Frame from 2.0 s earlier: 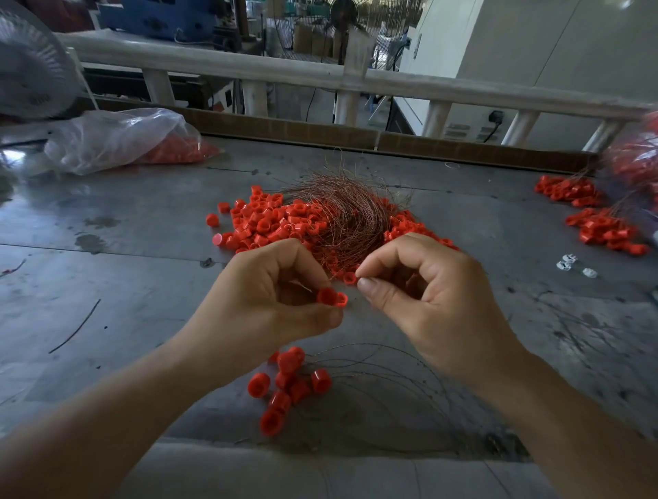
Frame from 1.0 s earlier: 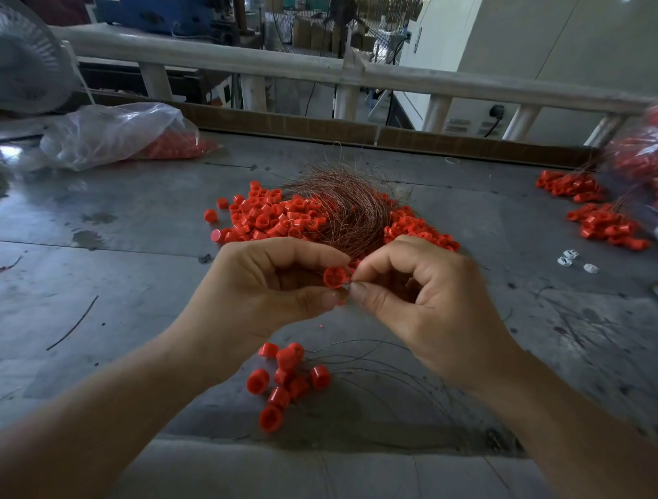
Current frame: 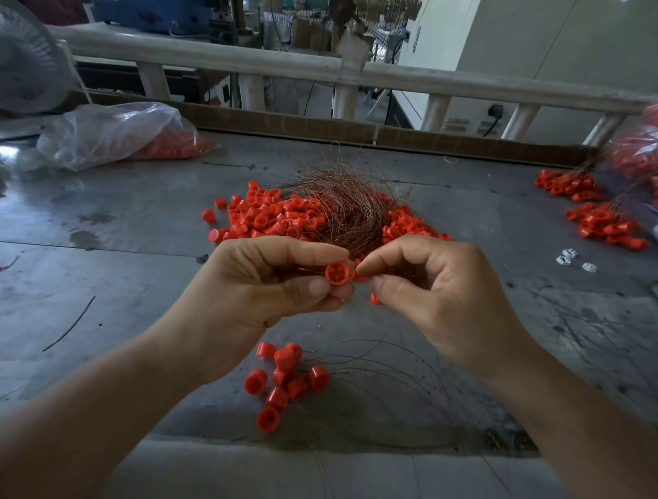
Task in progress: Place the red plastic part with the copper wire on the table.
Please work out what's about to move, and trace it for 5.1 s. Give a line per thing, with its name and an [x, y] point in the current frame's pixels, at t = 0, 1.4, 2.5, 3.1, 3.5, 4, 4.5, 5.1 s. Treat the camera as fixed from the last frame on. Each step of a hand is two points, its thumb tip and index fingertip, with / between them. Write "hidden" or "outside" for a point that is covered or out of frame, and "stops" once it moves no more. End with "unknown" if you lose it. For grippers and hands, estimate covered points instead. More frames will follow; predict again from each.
red plastic cap: [337, 273] [341, 280] [341, 284] [334, 285] [337, 291] [340, 295] [343, 296] [348, 302]
thin copper wire: [358, 278] [371, 327] [373, 334] [363, 336] [363, 340] [355, 349] [360, 352] hidden
small red plastic insert: hidden [429, 292] [391, 254] [346, 283] [344, 291] [344, 295] [348, 297] [350, 302]
left hand: [321, 306]/[347, 269] [332, 305]/[355, 282] [335, 303]/[360, 281] [331, 304]/[358, 275] [335, 312]/[348, 287] [336, 319]/[356, 294] [350, 322]/[364, 283] [374, 337]/[361, 234]
right hand: [358, 279]/[351, 278] [420, 299]/[424, 291] [394, 256]/[373, 248] [338, 301]/[335, 277] [339, 310]/[334, 282] [331, 313]/[330, 289] [338, 308]/[338, 280] [319, 295]/[328, 300]

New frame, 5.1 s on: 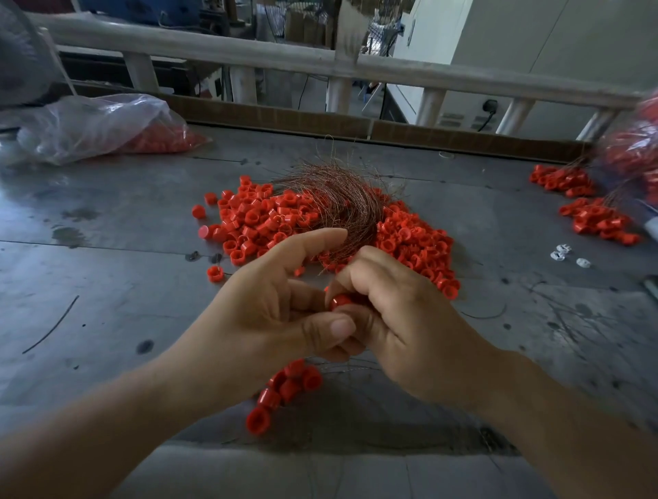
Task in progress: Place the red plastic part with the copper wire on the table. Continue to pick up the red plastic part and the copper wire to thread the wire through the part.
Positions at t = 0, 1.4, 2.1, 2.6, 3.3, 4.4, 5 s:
red plastic cap: [341, 301] [303, 264] [285, 353] stops
thin copper wire: hidden [340, 288] [360, 353] [378, 351] [378, 351] hidden hidden
small red plastic insert: [343, 301] [303, 264] hidden hidden hidden hidden hidden
red plastic cap: [215, 274] [215, 274] [215, 274] [243, 269] [280, 264] hidden [318, 275]
thin copper wire: hidden hidden hidden hidden hidden [332, 272] [346, 269]
left hand: [369, 339]/[355, 230] [289, 255]/[323, 224] [231, 235]/[238, 225] [231, 276]/[233, 265] [289, 275]/[286, 274] [332, 281]/[329, 280] [328, 305]/[338, 278]
right hand: [312, 295]/[322, 299] [349, 294]/[335, 296] [333, 337]/[335, 342] [349, 303]/[358, 313] [346, 277]/[340, 236] [350, 273]/[346, 271] [352, 270]/[346, 269]

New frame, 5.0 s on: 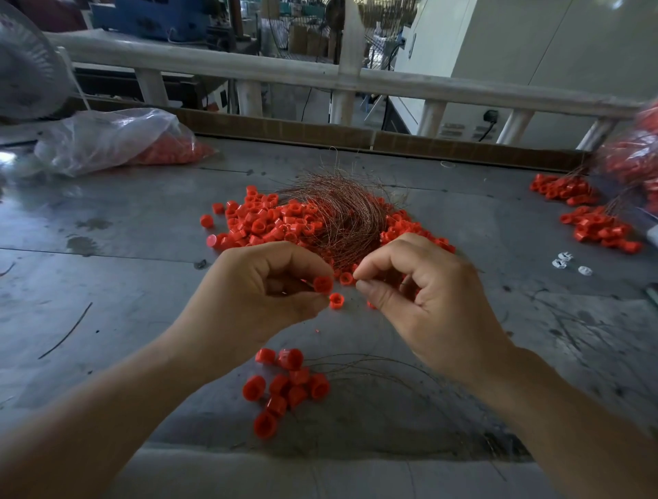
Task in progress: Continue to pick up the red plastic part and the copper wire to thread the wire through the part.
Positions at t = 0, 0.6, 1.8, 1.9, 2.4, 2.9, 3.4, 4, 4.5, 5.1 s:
red plastic cap: [323, 284] [324, 282] [329, 278] [330, 278] [328, 274] [325, 276] [329, 279] [333, 285] [334, 292] [330, 291]
thin copper wire: [350, 278] [347, 285] [351, 284] [354, 284] [360, 306] [379, 330] [382, 333] [381, 335] [378, 336] [374, 335]
small red plastic insert: hidden hidden hidden hidden hidden [419, 295] [419, 295] [395, 275] [368, 272] [357, 276]
left hand: [332, 313]/[342, 287] [324, 316]/[346, 275] [319, 295]/[348, 263] [317, 303]/[345, 268] [316, 296]/[343, 269] [316, 292]/[343, 270] [318, 296]/[347, 274] [322, 304]/[352, 282] [325, 308]/[358, 284] [326, 307]/[359, 277]
right hand: [355, 279]/[349, 278] [353, 288]/[349, 290] [352, 289]/[343, 282] [352, 290]/[355, 273] [350, 292]/[360, 280] [399, 270]/[391, 267] [415, 299]/[414, 290] [390, 268]/[388, 274] [372, 275]/[355, 265] [357, 290]/[342, 265]

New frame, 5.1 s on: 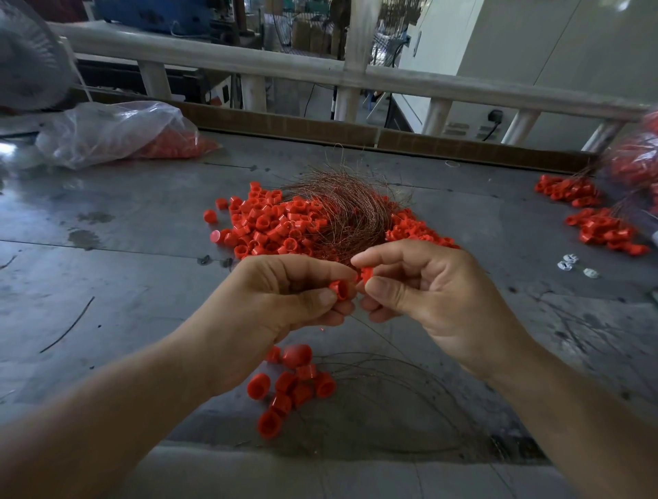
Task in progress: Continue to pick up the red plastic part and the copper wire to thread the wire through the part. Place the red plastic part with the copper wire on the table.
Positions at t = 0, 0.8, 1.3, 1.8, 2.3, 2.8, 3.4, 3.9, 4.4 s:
red plastic cap: [339, 290] [333, 293] [338, 299] [343, 302] [356, 318] [361, 319] [336, 283] [328, 295] [304, 359]
thin copper wire: [382, 335] [373, 337] [373, 341] [369, 352] hidden hidden [345, 297] [369, 275] [349, 350]
small red plastic insert: [366, 275] [345, 293] [345, 298] [347, 301] [355, 317] [358, 318] [330, 283] [323, 294] hidden
left hand: [334, 306]/[367, 276] [336, 307]/[351, 284] [340, 312]/[363, 297] [340, 319]/[369, 295] [343, 336]/[371, 300] [369, 351]/[366, 245] [346, 293]/[353, 237] [270, 245]/[284, 225] [275, 274]/[289, 251]
right hand: [365, 290]/[350, 264] [337, 311]/[331, 282] [336, 310]/[336, 278] [340, 309]/[338, 286] [335, 335]/[314, 284] [336, 327]/[330, 320] [331, 321]/[323, 304] [367, 277]/[363, 275] [335, 350]/[327, 342]

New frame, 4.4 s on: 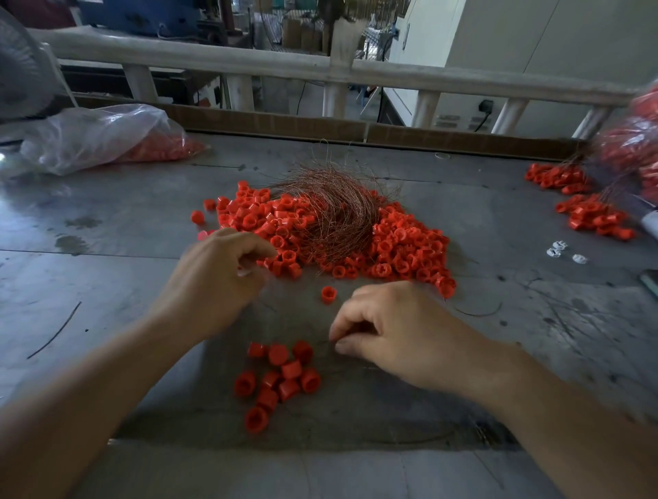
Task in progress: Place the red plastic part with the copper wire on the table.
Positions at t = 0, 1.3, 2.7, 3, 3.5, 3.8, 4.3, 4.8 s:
red plastic cap: hidden [313, 278] [316, 262] [315, 267] [325, 269] [328, 276] [331, 276] [325, 269]
thin copper wire: hidden hidden [379, 220] [356, 256] [338, 277] [343, 285] [351, 284] [359, 282]
left hand: [263, 271]/[277, 247] [319, 283]/[330, 264] [316, 298]/[331, 258] [322, 301]/[337, 255] [331, 300]/[342, 269] [332, 305]/[350, 265] [315, 293]/[346, 261] [307, 291]/[336, 259]
right hand: [324, 343]/[316, 336] [326, 319]/[339, 324] [392, 218]/[390, 201] [364, 256]/[353, 252] [342, 281]/[338, 281] [347, 290]/[340, 293] [352, 286]/[345, 290] [352, 283]/[346, 274]

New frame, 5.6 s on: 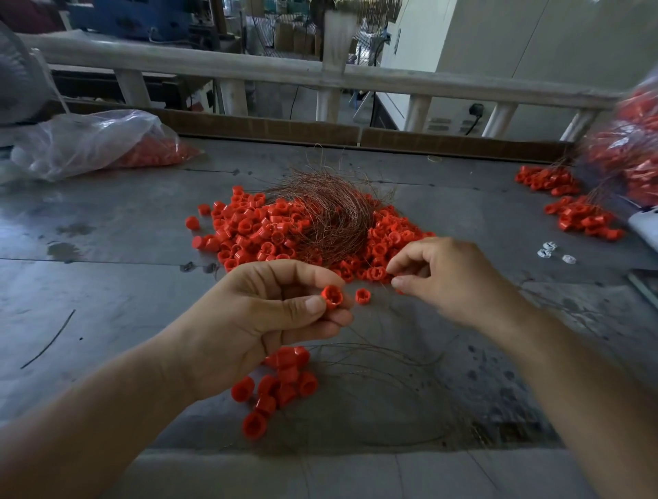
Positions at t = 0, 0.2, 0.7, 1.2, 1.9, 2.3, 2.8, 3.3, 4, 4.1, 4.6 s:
red plastic cap: [332, 295] [332, 298] [329, 296] [326, 294] [323, 291] [322, 293] [324, 298] [329, 304] [335, 313] [335, 314] hidden
small red plastic insert: [401, 289] [402, 288] [382, 263] [367, 266] [333, 286] [325, 292] [326, 298] [331, 303] [333, 312] [332, 313] hidden
left hand: [324, 315]/[346, 292] [325, 317]/[347, 294] [327, 313]/[344, 297] [317, 311]/[345, 290] [320, 308]/[342, 285] [322, 313]/[338, 294] [326, 319]/[347, 294] [325, 318]/[350, 305] [343, 341]/[344, 254] [359, 336]/[348, 252] [357, 329]/[362, 262]
right hand: [386, 279]/[381, 275] [390, 287]/[385, 273] [377, 255]/[366, 260] [365, 266]/[353, 264] [327, 299]/[325, 278] [319, 309]/[317, 286] [319, 313]/[316, 293] [326, 323]/[324, 294] [316, 326]/[316, 322] [314, 328]/[317, 325] [309, 346]/[312, 307]

